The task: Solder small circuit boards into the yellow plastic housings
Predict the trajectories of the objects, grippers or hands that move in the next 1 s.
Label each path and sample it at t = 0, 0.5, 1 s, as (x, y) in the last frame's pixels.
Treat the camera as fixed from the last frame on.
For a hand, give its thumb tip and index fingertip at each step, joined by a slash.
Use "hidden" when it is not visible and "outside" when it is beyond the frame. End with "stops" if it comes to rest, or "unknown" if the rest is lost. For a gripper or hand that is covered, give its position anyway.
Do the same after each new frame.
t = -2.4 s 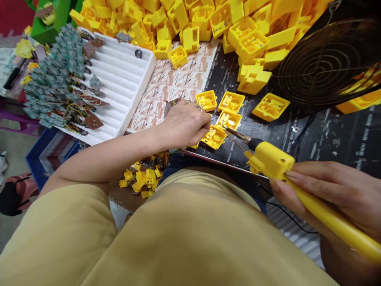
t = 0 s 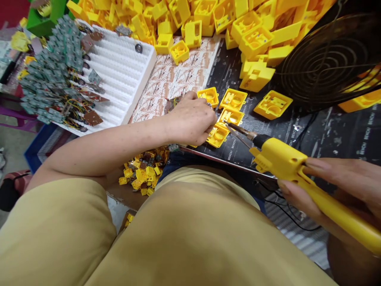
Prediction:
left hand: (203, 127)/(200, 133) (171, 74)/(172, 81) (181, 98)/(181, 99)

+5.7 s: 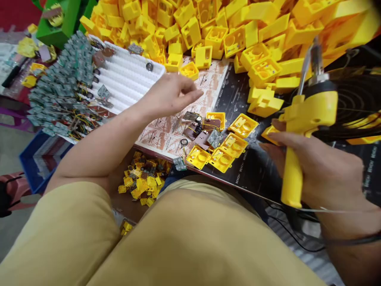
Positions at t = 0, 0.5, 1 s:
wired circuit board assembly: (210, 126) (211, 124) (217, 120)
left hand: (206, 96)/(199, 101) (203, 106)/(208, 109) (214, 109)/(218, 110)

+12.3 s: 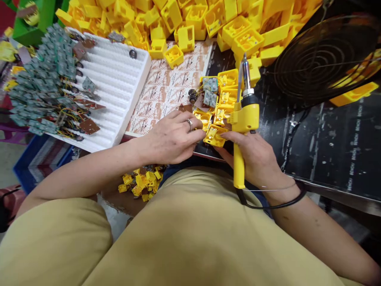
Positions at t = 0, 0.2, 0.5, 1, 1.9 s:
yellow soldering gun: (244, 121) (245, 120) (245, 119) (243, 116) (242, 107)
left hand: (196, 143)/(198, 138) (205, 143)/(203, 136) (199, 142)/(197, 139) (189, 134)/(194, 137) (187, 132)/(193, 130)

